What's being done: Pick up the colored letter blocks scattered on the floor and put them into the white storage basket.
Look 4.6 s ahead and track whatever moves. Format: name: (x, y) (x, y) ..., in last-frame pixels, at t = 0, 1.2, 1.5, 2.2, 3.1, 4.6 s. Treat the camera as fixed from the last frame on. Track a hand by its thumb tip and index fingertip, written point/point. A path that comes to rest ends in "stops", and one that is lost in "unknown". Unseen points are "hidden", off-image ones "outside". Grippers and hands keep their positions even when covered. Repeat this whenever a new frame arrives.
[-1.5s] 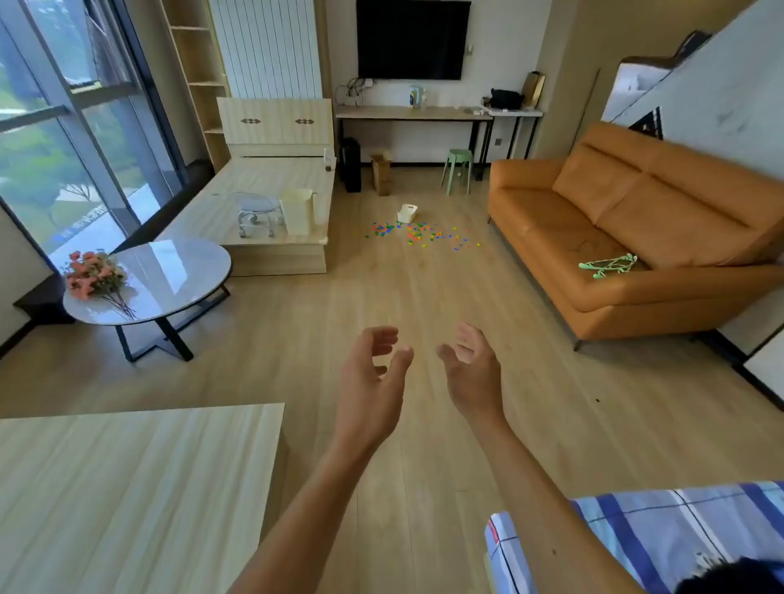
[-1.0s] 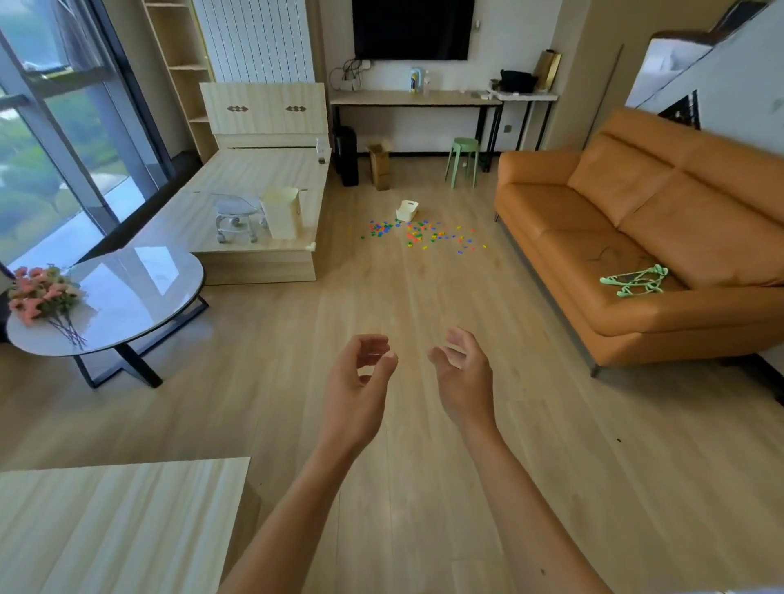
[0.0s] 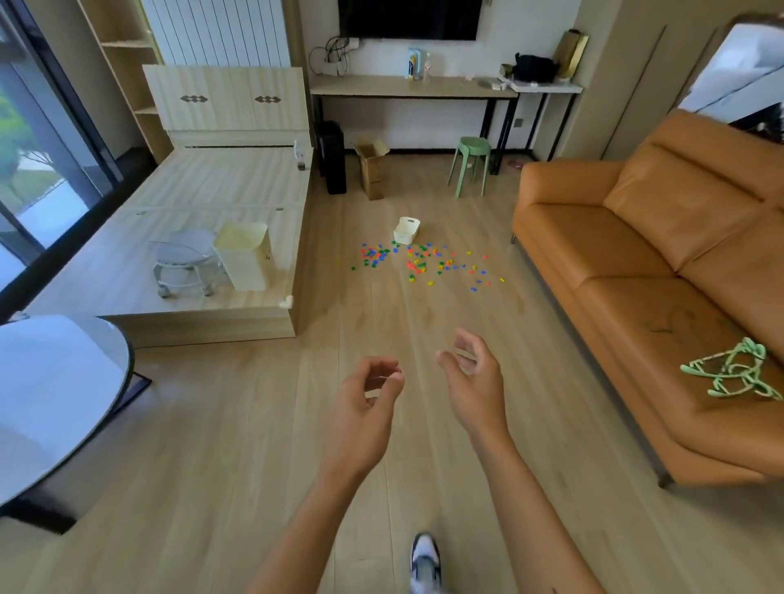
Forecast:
left hand: (396, 373)/(402, 364) (394, 143)/(396, 143) (399, 137)/(400, 140) (379, 147)/(380, 151) (357, 242)/(357, 243) (364, 259)/(367, 256)
right hand: (440, 351)/(455, 331) (407, 154)/(412, 152) (411, 148)/(415, 148) (389, 156)/(392, 156) (366, 246)/(366, 242) (377, 262)/(376, 259)

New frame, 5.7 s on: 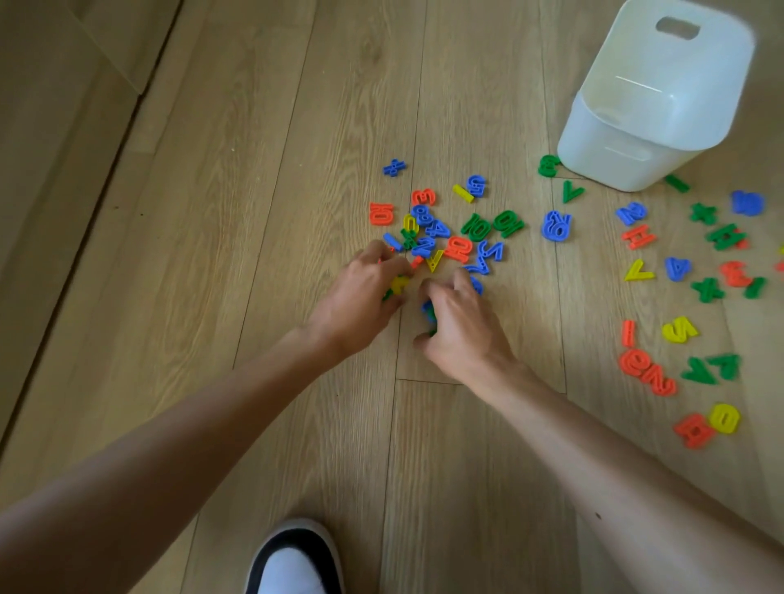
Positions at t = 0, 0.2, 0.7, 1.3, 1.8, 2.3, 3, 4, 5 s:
bunch of mixed-color plastic letters: (398, 282) (413, 238) (414, 249) (423, 242) (430, 239) (430, 245) (426, 248) (660, 45) (607, 114)
bunch of blue and green plastic letters: (432, 312) (454, 269) (460, 241) (455, 244) (458, 242) (458, 248) (464, 241) (717, 79) (643, 129)
left hand: (401, 296)/(410, 273) (415, 249)/(422, 225) (439, 281)/(429, 197) (443, 266)/(430, 217) (439, 253)/(426, 226) (442, 258)/(427, 228) (434, 252)/(427, 240) (709, 36)/(678, 52) (576, 61)/(590, 63)
right hand: (424, 337)/(426, 303) (436, 291)/(444, 258) (441, 265)/(457, 210) (443, 262)/(448, 221) (446, 254)/(445, 222) (442, 260)/(448, 226) (455, 244)/(452, 238) (711, 61)/(701, 66) (706, 50)/(695, 31)

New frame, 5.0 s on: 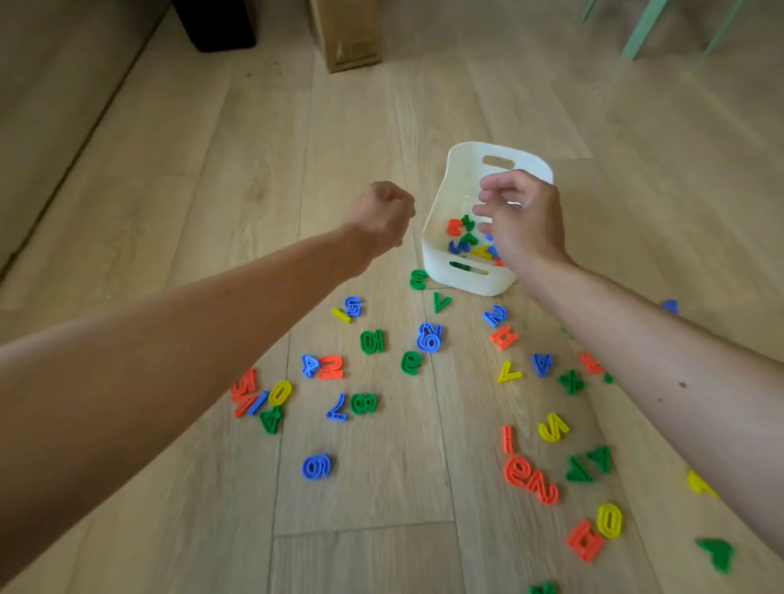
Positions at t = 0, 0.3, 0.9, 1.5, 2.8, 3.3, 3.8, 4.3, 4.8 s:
bunch of red, blue and green plastic letters: (255, 402) (255, 402) (259, 407) (259, 407) (259, 403) (252, 399) (235, 378) (322, 285) (462, 194)
yellow zero and red plastic letter bunch: (281, 393) (281, 393) (281, 393) (296, 388) (297, 393) (296, 397) (301, 359) (387, 270) (513, 201)
left hand: (400, 208)/(414, 208) (286, 317)/(306, 310) (279, 424)/(276, 371) (278, 443)/(252, 369) (263, 398)/(262, 376) (251, 408)/(262, 397) (251, 382)/(250, 374) (336, 285)/(333, 273) (470, 197)/(466, 192)
right hand: (491, 199)/(478, 188) (352, 319)/(341, 312) (319, 380)/(292, 356) (293, 387)/(273, 354) (284, 407)/(285, 391) (284, 409)/(273, 394) (283, 380)/(284, 366) (369, 281)/(376, 273) (505, 202)/(518, 202)

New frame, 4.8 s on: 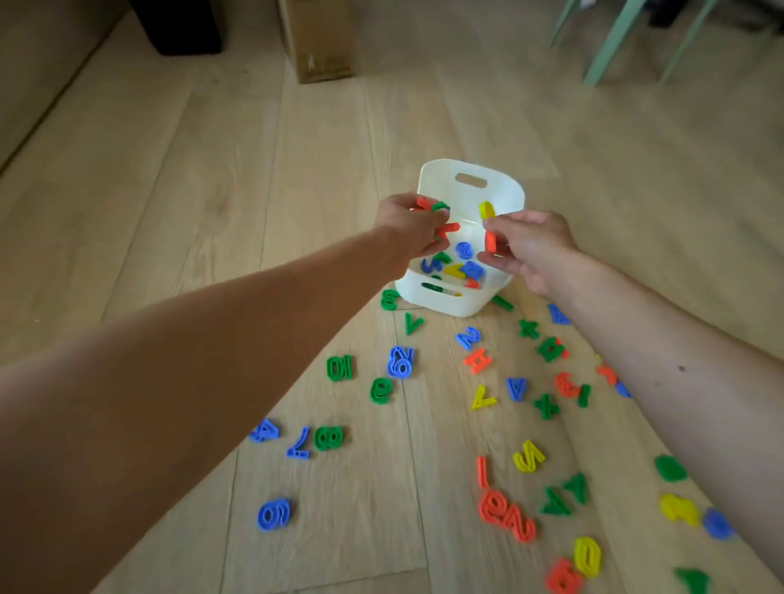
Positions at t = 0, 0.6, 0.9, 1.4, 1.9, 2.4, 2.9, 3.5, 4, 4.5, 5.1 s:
yellow zero and red plastic letter bunch: (488, 220) (451, 226) stops
bunch of blue plastic numbers and symbols: (231, 321) (231, 321) (241, 318) (266, 389) (264, 439) (272, 485) (287, 520) (304, 451) (337, 446) (345, 409) (441, 252)
bunch of blue, yellow and green plastic numbers: (315, 334) (315, 334) (315, 335) (309, 336) (317, 442) (317, 443) (336, 436) (360, 414) (399, 391) (413, 370) (481, 233)
left hand: (445, 217)/(440, 211) (304, 242)/(321, 242) (240, 323)/(250, 301) (267, 393)/(287, 378) (261, 451)/(273, 428) (275, 493)/(288, 474) (303, 552)/(310, 456) (310, 455)/(316, 437) (339, 450)/(344, 423) (356, 412)/(354, 400) (452, 221)/(441, 226)
right hand: (480, 223)/(493, 224) (383, 302)/(377, 293) (312, 354)/(310, 330) (301, 347)/(301, 338) (317, 453)/(298, 424) (316, 456)/(302, 440) (326, 448)/(321, 432) (347, 430)/(351, 416) (390, 401)/(393, 391) (404, 382)/(407, 368) (469, 242)/(482, 227)

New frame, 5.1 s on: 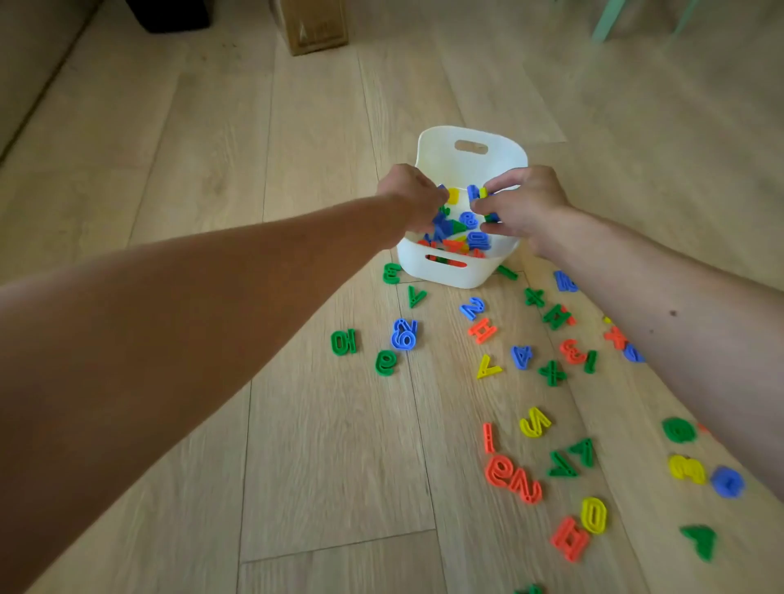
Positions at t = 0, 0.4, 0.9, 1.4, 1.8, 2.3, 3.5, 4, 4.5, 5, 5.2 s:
bunch of blue plastic numbers and symbols: (440, 220) (433, 239) (433, 239) (433, 239) (433, 239) (433, 239) hidden hidden hidden hidden hidden
bunch of green plastic numbers: (344, 342) (344, 342) (344, 342) (353, 328) (357, 334) (359, 344) hidden (433, 233) (433, 233) hidden hidden
bunch of blue and green plastic numbers: (404, 334) (404, 334) (404, 334) (399, 339) (395, 341) (397, 340) (487, 190) (478, 242) (478, 242) hidden hidden
left hand: (450, 187)/(438, 194) (364, 202)/(385, 195) (373, 301)/(400, 274) (355, 345)/(374, 299) (360, 342)/(364, 319) (364, 353)/(370, 331) (460, 188)/(444, 192) (451, 171)/(455, 170) (548, 510)/(544, 475) outside outside
right hand: (468, 208)/(482, 192) (478, 209)/(471, 196) (387, 366)/(401, 292) (384, 362)/(387, 318) (387, 360)/(379, 330) (388, 353)/(380, 327) (470, 180)/(484, 171) (504, 188)/(502, 181) (543, 380)/(536, 367) outside outside

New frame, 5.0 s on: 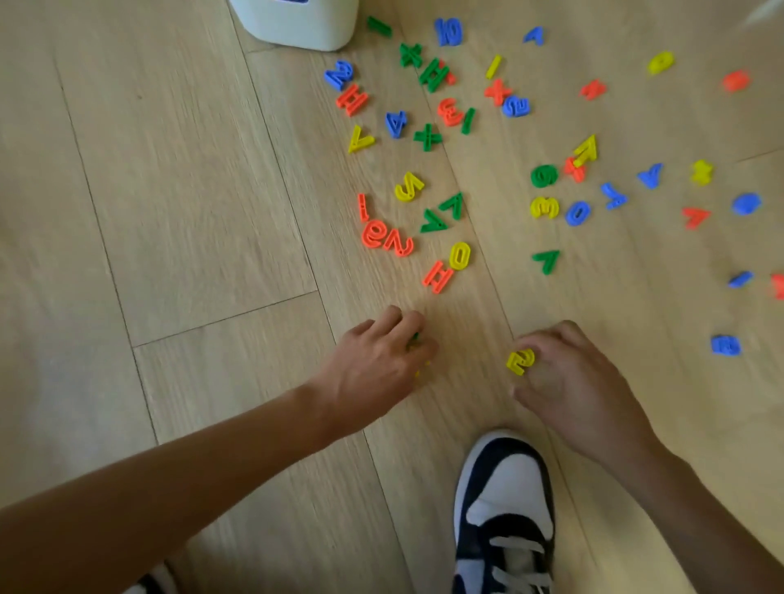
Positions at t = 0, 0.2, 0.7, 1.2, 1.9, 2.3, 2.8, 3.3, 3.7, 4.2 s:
bunch of green, yellow and red plastic letters: (418, 353) (414, 342) (402, 320) (391, 235) (395, 238) (401, 233) (400, 196) (414, 207) (408, 206) (398, 212)
bunch of yellow and green plastic letters: (521, 361) (516, 362) (447, 268) (444, 263) (458, 249) (463, 248) (462, 217) (444, 208) (437, 201) (426, 197)
red plastic letter H: (437, 277) (437, 277) (437, 277) (443, 277) (446, 264) (449, 260) (423, 261) stops
left hand: (410, 375)/(423, 347) (400, 364)/(419, 347) (396, 335)/(412, 323) (391, 250)/(399, 222) (415, 256)/(398, 210) (418, 241)/(397, 211) (415, 195)/(389, 180) (419, 203)/(412, 175) (425, 207)/(411, 177) (414, 211)/(384, 199)
right hand: (511, 389)/(513, 352) (510, 381)/(508, 357) (441, 281)/(447, 263) (432, 289)/(438, 252) (435, 278)/(444, 239) (436, 279)/(450, 238) (454, 239)/(448, 212) (424, 230)/(430, 171) (421, 226)/(430, 195) (426, 214)/(419, 192)

